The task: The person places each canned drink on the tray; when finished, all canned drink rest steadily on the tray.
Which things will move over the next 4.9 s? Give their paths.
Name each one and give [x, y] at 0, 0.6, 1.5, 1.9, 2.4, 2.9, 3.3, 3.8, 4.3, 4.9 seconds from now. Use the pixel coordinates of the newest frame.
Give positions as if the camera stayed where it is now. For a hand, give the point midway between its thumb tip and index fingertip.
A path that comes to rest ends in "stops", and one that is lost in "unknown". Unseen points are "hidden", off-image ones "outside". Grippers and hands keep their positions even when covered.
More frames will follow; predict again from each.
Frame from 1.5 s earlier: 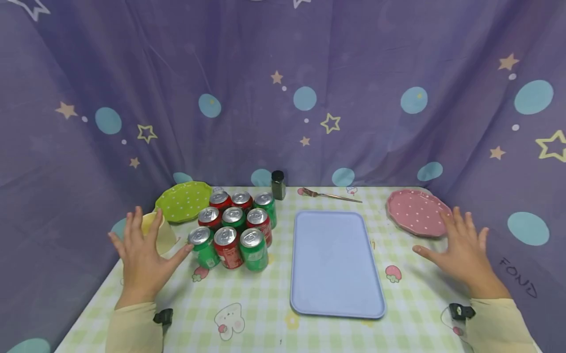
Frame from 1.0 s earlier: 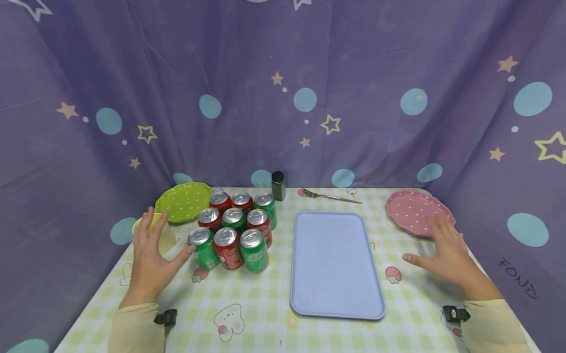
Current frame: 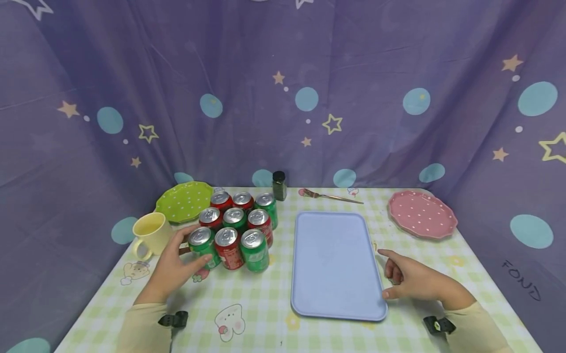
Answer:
green soda can: [204, 246] [204, 245] [191, 240] [173, 226] [207, 204] [290, 208] [327, 214] [341, 216] [348, 217] [354, 219]
left hand: [199, 239] [200, 239] [185, 235] [163, 221] [196, 200] [282, 201] [323, 209] [336, 210] [343, 210] [350, 211]

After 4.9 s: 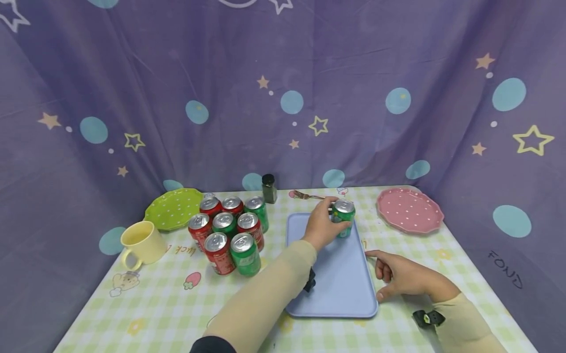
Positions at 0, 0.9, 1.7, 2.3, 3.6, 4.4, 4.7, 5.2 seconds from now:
red cola can: [219, 253] [219, 253] [219, 253] [219, 253] [217, 253] [208, 232] [242, 221] [295, 216]
left hand: [338, 210] [333, 211] [258, 223] [209, 237] [215, 249] [201, 228] [236, 216] [289, 210]

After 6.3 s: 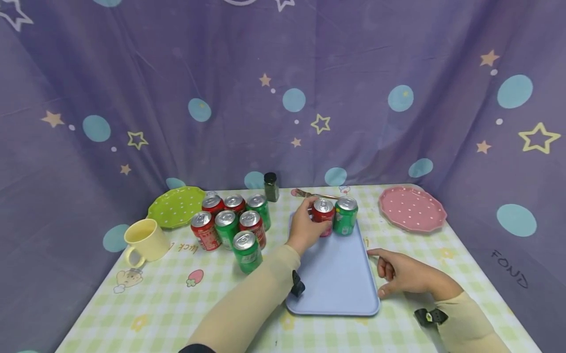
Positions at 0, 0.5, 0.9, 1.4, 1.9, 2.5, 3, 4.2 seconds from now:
green soda can: [248, 251] [248, 251] [248, 251] [248, 251] [248, 251] [247, 252] [247, 252] [291, 222]
left hand: [318, 209] [320, 207] [320, 206] [310, 212] [253, 231] [242, 246] [243, 246] [286, 216]

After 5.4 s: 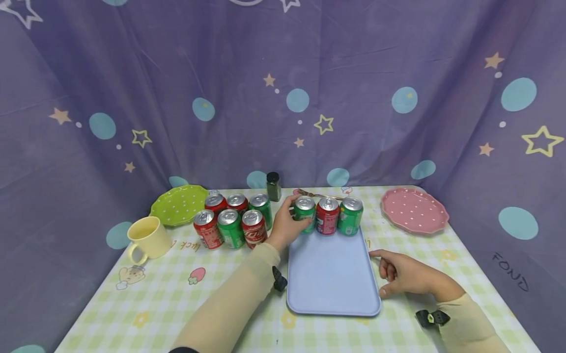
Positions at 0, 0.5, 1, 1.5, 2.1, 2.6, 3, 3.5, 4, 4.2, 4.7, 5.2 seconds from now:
red cola can: [208, 228] [208, 228] [208, 228] [208, 228] [207, 228] [207, 228] [206, 228] [194, 219] [208, 206] [228, 205] [286, 216] [325, 230]
left hand: [300, 207] [296, 201] [246, 202] [195, 216] [200, 222] [201, 225] [200, 225] [187, 217] [201, 208] [222, 206] [281, 215] [319, 226]

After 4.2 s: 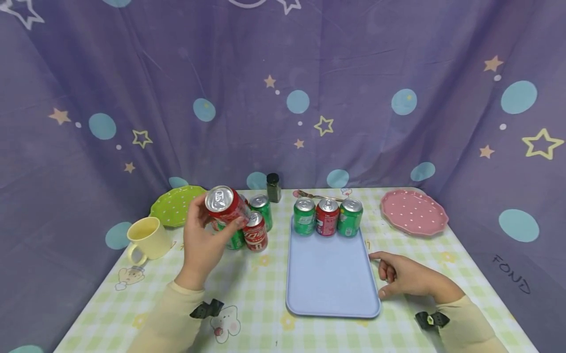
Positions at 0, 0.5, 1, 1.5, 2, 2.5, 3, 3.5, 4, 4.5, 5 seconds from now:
red cola can: [227, 206] [286, 217] [324, 232] [347, 238] [355, 238] stops
green soda can: [234, 240] [234, 240] [234, 240] [234, 240] [234, 240] [234, 240] [234, 240] [234, 240] [234, 240] [229, 229] [230, 230]
left hand: [221, 207] [281, 216] [319, 228] [342, 234] [349, 233] [348, 232] [346, 233] [299, 225] [233, 212] [221, 218] [224, 225]

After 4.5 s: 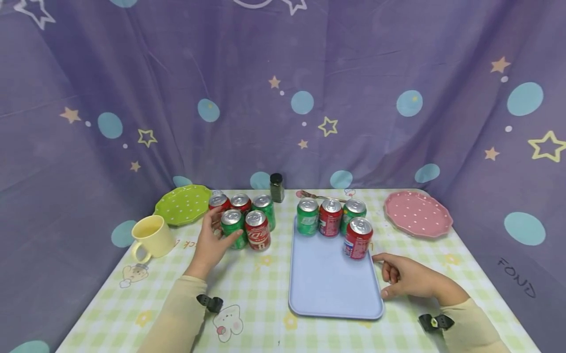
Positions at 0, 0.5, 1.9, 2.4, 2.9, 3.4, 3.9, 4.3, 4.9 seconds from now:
green soda can: [233, 227] [234, 228] [220, 215] [239, 213] [285, 220] [318, 231] [330, 238] stops
left hand: [224, 217] [228, 224] [212, 212] [231, 211] [279, 218] [312, 228] [324, 232] stops

